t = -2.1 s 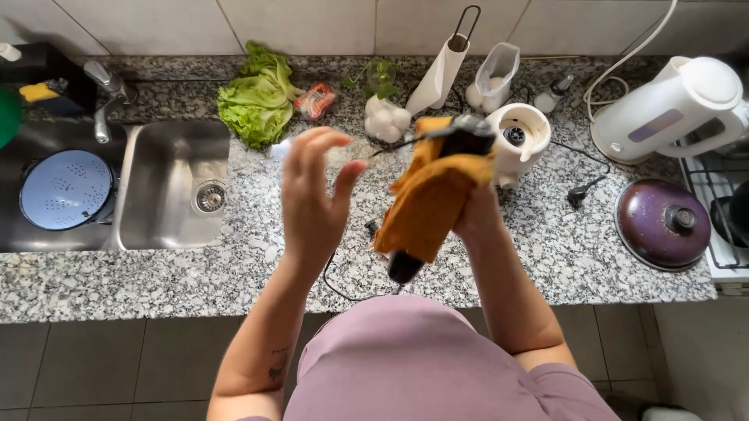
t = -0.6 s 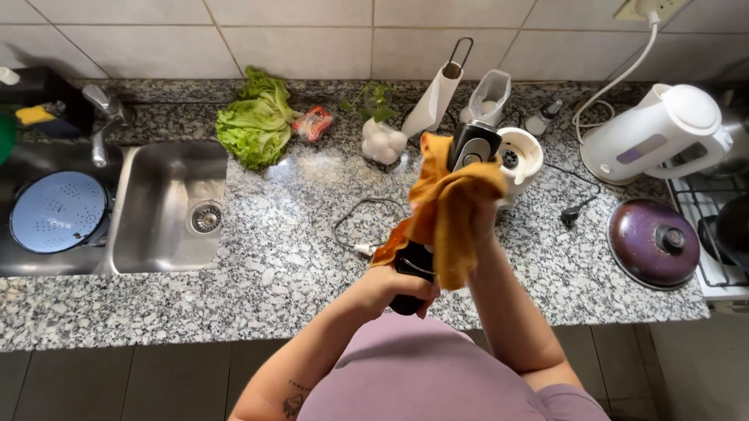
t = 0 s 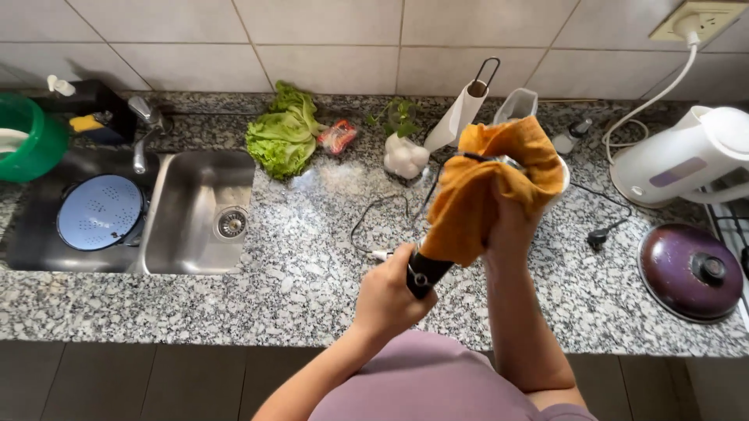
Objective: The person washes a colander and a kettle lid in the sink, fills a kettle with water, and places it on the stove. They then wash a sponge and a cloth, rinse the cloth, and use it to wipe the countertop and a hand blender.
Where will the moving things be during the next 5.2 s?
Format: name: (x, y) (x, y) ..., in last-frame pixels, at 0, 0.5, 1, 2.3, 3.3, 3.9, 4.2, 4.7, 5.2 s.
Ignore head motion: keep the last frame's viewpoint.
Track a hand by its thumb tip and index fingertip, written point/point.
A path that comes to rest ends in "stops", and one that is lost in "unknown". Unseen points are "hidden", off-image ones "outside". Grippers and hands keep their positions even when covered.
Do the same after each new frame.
black and silver hand blender: (458, 228) (489, 248) (486, 261) (409, 260) outside outside (322, 237) (427, 235) (449, 220)
orange cloth: (486, 187) (551, 194) (558, 215) (465, 226) (484, 273) (528, 272) (518, 250) (462, 218) (468, 223)
left hand: (425, 292)/(420, 259) (453, 326)/(449, 295) (443, 327)/(444, 296) (400, 328)/(418, 282) outside (55, 384)/(76, 273) (343, 309)/(319, 247) (420, 280)/(406, 246) (429, 287)/(398, 239)
right hand: (493, 177)/(518, 157) (573, 162)/(541, 172) (575, 189)/(530, 196) (488, 184)/(472, 208) (492, 267)/(491, 260) (552, 267)/(525, 244) (600, 243)/(527, 194) (453, 187)/(444, 168) (445, 199)/(435, 187)

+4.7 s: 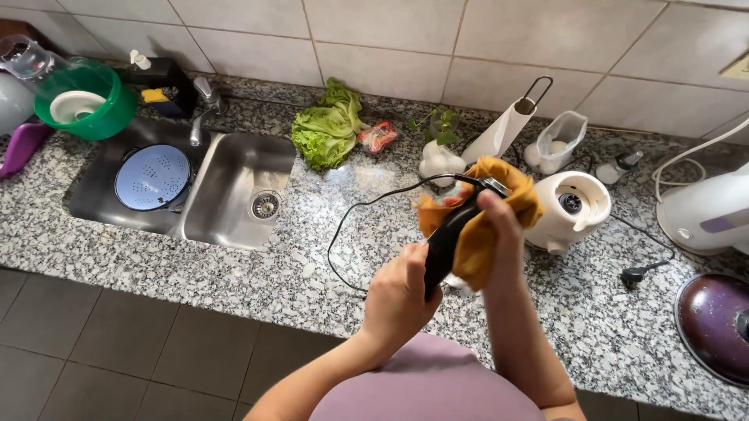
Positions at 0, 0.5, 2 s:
black and silver hand blender: (448, 240) (473, 228) (351, 219)
orange cloth: (486, 228) (491, 233) (300, 250)
left hand: (435, 284)/(426, 247) (443, 291)/(420, 240) (292, 255)/(317, 295)
right hand: (481, 195)/(475, 177) (471, 206)/(463, 194) (300, 225)/(301, 222)

